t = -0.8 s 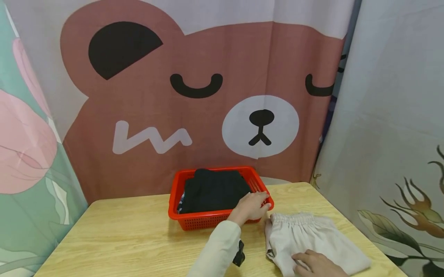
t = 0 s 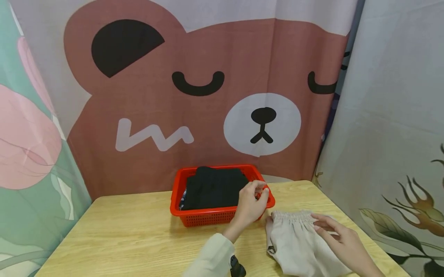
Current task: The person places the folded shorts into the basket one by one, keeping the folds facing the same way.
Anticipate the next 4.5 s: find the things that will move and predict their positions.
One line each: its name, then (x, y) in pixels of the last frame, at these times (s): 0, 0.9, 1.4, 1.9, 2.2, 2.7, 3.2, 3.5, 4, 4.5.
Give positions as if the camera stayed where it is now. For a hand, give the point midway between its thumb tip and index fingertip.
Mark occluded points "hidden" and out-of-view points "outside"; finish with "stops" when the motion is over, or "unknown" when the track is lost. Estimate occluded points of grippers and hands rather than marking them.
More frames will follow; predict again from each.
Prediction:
folded beige shorts: (312, 244) (312, 244) (312, 244) (316, 243) (315, 244) (313, 245) (313, 246) (314, 246) (316, 243) (322, 239)
left hand: (270, 188) (269, 217) (274, 228) (278, 234) (281, 235) (285, 233) (286, 235) (287, 238) (290, 238) (291, 230)
right hand: (314, 220) (336, 217) (341, 225) (342, 230) (341, 231) (337, 234) (334, 238) (335, 241) (340, 242) (346, 231)

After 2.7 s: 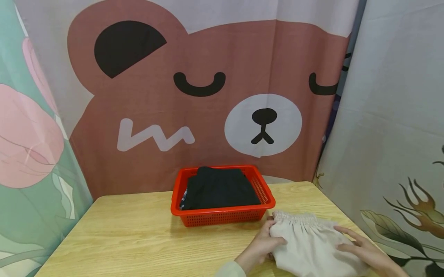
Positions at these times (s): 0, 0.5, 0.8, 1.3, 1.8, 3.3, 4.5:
folded beige shorts: (314, 246) (314, 247) (315, 246) (316, 244) (322, 240) (268, 206) (228, 185)
left hand: (286, 234) (286, 236) (288, 238) (291, 238) (291, 230) (237, 201) (201, 182)
right hand: (338, 235) (335, 239) (336, 242) (341, 243) (347, 232) (295, 199) (253, 179)

